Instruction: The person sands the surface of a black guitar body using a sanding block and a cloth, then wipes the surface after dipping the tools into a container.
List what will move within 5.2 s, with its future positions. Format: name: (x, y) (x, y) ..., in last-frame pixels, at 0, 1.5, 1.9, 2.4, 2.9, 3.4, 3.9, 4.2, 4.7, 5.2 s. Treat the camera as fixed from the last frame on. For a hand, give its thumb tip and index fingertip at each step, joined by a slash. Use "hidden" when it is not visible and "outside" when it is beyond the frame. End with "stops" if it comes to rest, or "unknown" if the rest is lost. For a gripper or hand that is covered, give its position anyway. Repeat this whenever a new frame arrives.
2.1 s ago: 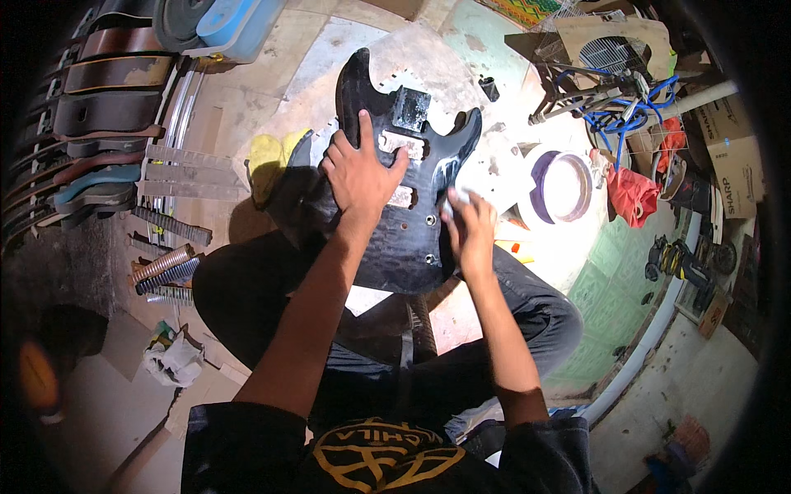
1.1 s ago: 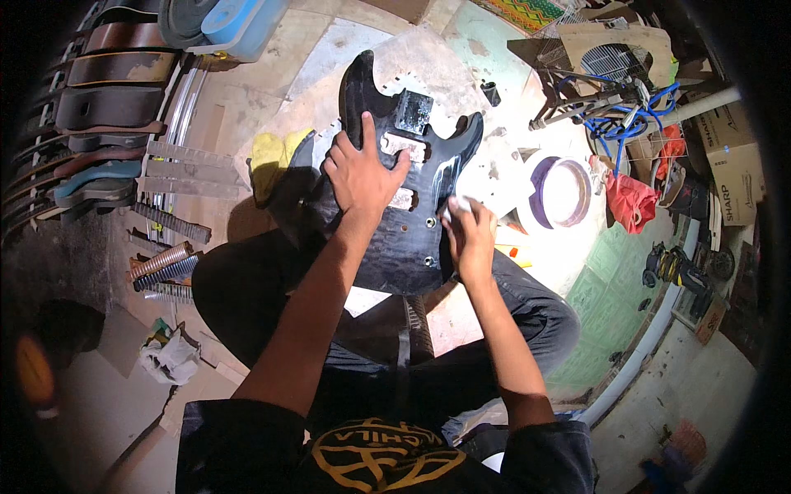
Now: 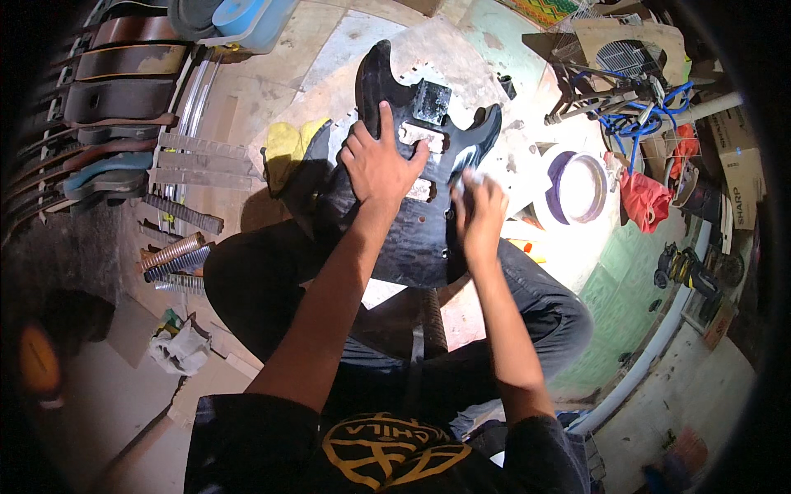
orange sanding block with sandpaper: (468, 182) (549, 209) (543, 241) (531, 235) (527, 240) (523, 239) (529, 229) (530, 229) (528, 235) (531, 228)
yellow and grey cloth: (295, 161) (301, 142) (379, 189) (462, 227) (490, 159) (500, 114) (338, 121) (327, 178) stops
left hand: (422, 145)/(383, 104) (303, 148)/(268, 132) (347, 204)/(336, 169) (438, 245)/(458, 212) (464, 160)/(484, 124) (485, 92)/(493, 68) (339, 131)/(312, 96) (422, 234)/(404, 185) (497, 131)/(491, 92) (466, 246)/(471, 199)
right hand: (460, 191)/(468, 171) (544, 208)/(565, 193) (539, 239)/(557, 228) (528, 234)/(542, 221) (522, 241)/(537, 227) (519, 240)/(535, 225) (526, 230)/(540, 216) (526, 228)/(540, 215) (522, 236)/(538, 222) (527, 229)/(542, 216)

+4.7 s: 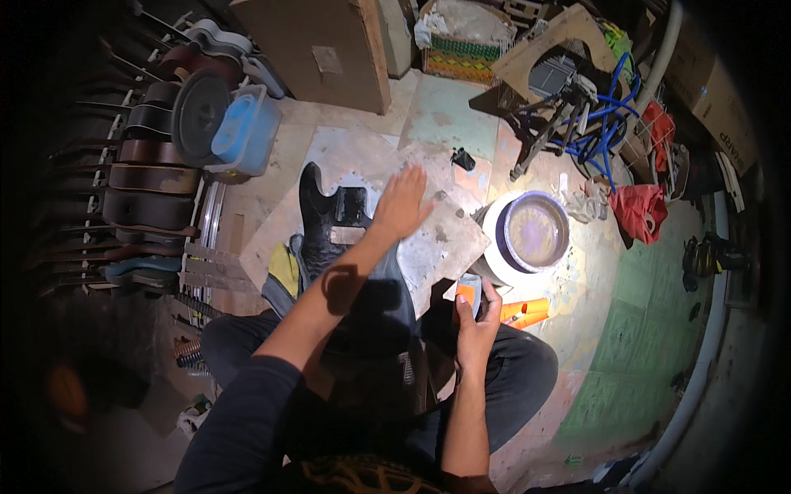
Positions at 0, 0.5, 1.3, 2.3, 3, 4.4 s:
orange sanding block with sandpaper: (468, 294) (469, 286) (467, 295) (465, 314) (451, 316) (517, 301)
left hand: (431, 205)/(418, 171) (423, 319)/(419, 275) (432, 193)/(415, 159) (425, 320)/(422, 274) (412, 333)/(417, 297) (390, 309)/(390, 308)
right hand: (459, 296)/(481, 279) (461, 289)/(482, 271) (460, 294)/(482, 277) (460, 315)/(474, 292) (455, 314)/(459, 294) (525, 306)/(524, 287)

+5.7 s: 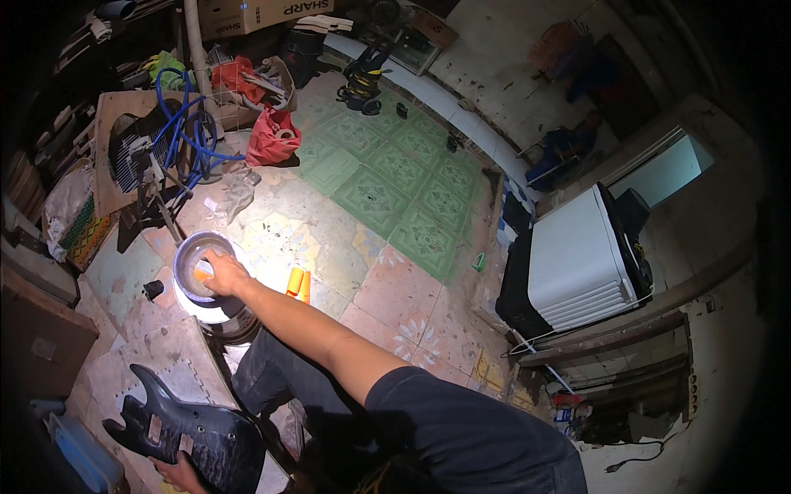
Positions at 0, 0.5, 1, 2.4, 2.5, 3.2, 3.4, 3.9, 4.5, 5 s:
black guitar body: (195, 438) (195, 439) (196, 440) (189, 442) (189, 444) (186, 445) (186, 443) (182, 449) stops
orange sanding block with sandpaper: (204, 270) (206, 270) (204, 274) (231, 255) (227, 256) (200, 283) (195, 378) (193, 400) (204, 410) (199, 404)
left hand: (173, 453)/(144, 454) (174, 456)/(145, 455) (174, 457)/(145, 455) (183, 462)/(149, 451) (184, 464)/(148, 453) (182, 456)/(141, 445) (177, 445)/(143, 440) (168, 427)/(140, 439) stops
right hand: (205, 283)/(206, 255) (210, 284)/(208, 255) (208, 286)/(206, 257) (236, 261)/(224, 241) (235, 262)/(221, 243) (203, 294)/(193, 271) (207, 377)/(183, 365) (221, 408)/(196, 416) (225, 411)/(198, 419) (222, 410)/(194, 414)

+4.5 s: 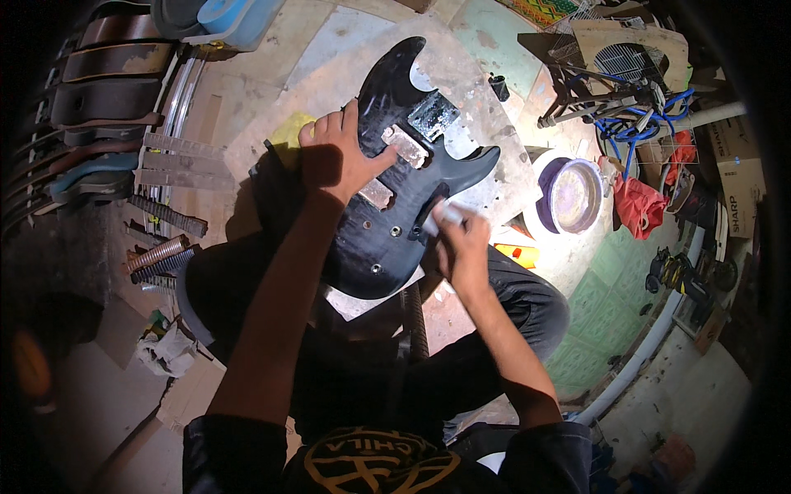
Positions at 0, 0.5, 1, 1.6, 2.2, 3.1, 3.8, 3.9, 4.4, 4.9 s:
orange sanding block with sandpaper: (442, 216) (448, 208) (451, 201) (428, 235) (455, 206) (509, 158) (457, 199) (484, 177) (450, 185) (434, 198)
right hand: (442, 241)/(432, 212) (443, 237)/(438, 205) (440, 239)/(435, 206) (427, 250)/(421, 222) (455, 216)/(462, 189) (490, 176)/(504, 150) (458, 208)/(468, 181) (469, 200)/(482, 172) (436, 214)/(440, 182) (425, 218)/(429, 186)

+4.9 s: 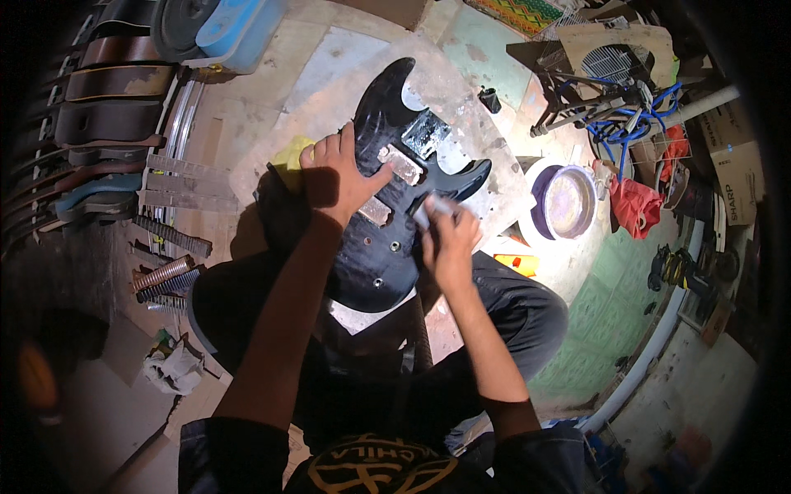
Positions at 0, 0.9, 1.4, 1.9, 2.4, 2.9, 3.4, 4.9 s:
orange sanding block with sandpaper: (431, 211) (444, 217) (426, 257) (455, 209) (455, 216) (472, 198) (461, 205) (453, 219)
right hand: (424, 231)/(426, 199) (436, 248)/(432, 220) (429, 273)/(420, 243) (443, 236)/(446, 202) (439, 235)/(446, 208) (449, 224)/(460, 197) (448, 226)/(457, 198) (442, 233)/(449, 205)

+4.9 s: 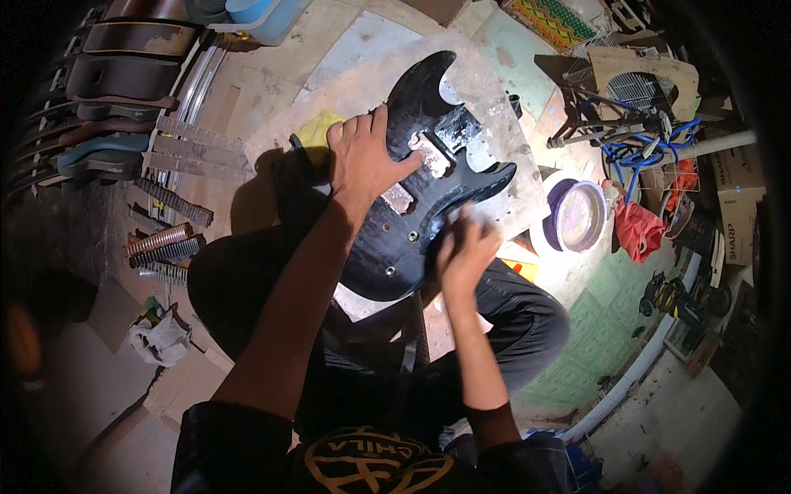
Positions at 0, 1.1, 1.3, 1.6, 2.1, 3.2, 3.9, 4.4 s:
orange sanding block with sandpaper: (467, 217) (457, 222) (463, 203) (456, 214) (440, 242) (536, 246) (530, 243) (525, 241)
yellow and grey cloth: (311, 141) (311, 141) (311, 141) (311, 141) (311, 141) (319, 166) (419, 252) (468, 207)
left hand: (416, 156)/(377, 108) (414, 153)/(379, 106) (413, 151)/(377, 104) (415, 152)/(377, 104) (412, 152)/(375, 105) (287, 166)/(286, 152) (391, 267)/(402, 242) (440, 219)/(464, 192)
right hand: (454, 230)/(465, 203) (447, 235)/(458, 207) (448, 231)/(458, 200) (440, 241)/(447, 213) (434, 250)/(441, 226) (530, 245)/(552, 238) unknown

